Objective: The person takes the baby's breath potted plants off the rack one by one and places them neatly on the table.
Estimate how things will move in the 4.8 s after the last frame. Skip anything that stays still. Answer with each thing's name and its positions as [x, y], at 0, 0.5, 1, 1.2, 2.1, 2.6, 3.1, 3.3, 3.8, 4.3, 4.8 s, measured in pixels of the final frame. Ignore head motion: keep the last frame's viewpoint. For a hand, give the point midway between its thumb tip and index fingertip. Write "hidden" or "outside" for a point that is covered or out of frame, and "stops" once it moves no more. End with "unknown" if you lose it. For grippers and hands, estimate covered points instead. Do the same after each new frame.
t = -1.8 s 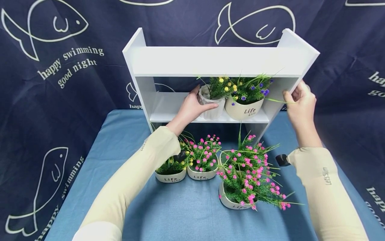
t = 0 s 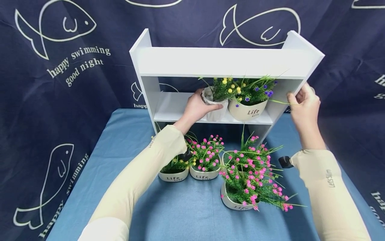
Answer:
white ribbed pot with yellow flowers: [217, 101] [216, 102] [215, 105] [214, 105] [213, 108] [211, 110] [208, 115] [209, 119] [205, 126] [201, 136] [197, 148]
left hand: [217, 95] [216, 98] [216, 102] [216, 103] [214, 108] [212, 109] [207, 111] [206, 115] [201, 126] [198, 140] [194, 153]

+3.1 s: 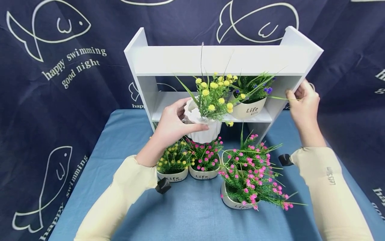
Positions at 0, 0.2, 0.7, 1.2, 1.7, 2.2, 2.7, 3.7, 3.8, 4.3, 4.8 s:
white ribbed pot with yellow flowers: [206, 114] [207, 119] [203, 126] [199, 136] [196, 148] [197, 168] [198, 184] [203, 200] [203, 201] [205, 198] [207, 195]
left hand: [205, 110] [204, 115] [199, 125] [196, 140] [192, 153] [196, 168] [199, 182] [204, 196] [204, 197] [206, 196] [208, 193]

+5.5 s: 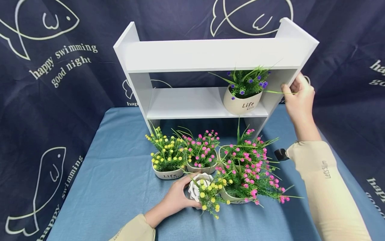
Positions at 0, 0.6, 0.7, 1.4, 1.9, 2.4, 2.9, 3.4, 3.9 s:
left hand: [205, 189] [202, 189] [202, 189] [202, 188] [202, 185] [202, 183] [202, 183] [195, 182] [194, 178]

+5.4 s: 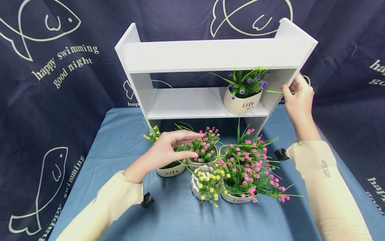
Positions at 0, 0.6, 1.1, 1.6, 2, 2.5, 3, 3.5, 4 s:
left hand: [203, 147] [215, 118] [225, 103] [229, 95] [232, 94] [238, 91] [246, 89] stops

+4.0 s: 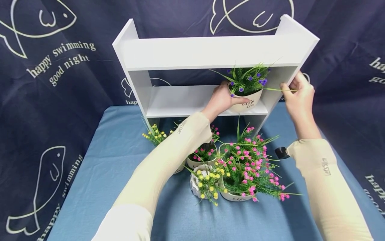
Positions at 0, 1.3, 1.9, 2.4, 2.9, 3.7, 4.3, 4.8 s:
cream oval pot with purple flowers: [244, 92] [238, 98] [228, 104] [216, 109] [203, 112] [187, 125] [176, 133] [168, 144]
left hand: [245, 89] [235, 99] [223, 105] [209, 111] [199, 115] [180, 136] [170, 143] [163, 153]

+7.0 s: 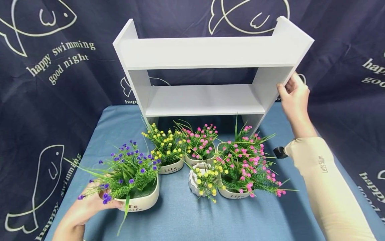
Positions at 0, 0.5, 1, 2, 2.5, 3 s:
cream oval pot with purple flowers: [134, 185] hidden hidden [162, 187] [164, 182] hidden

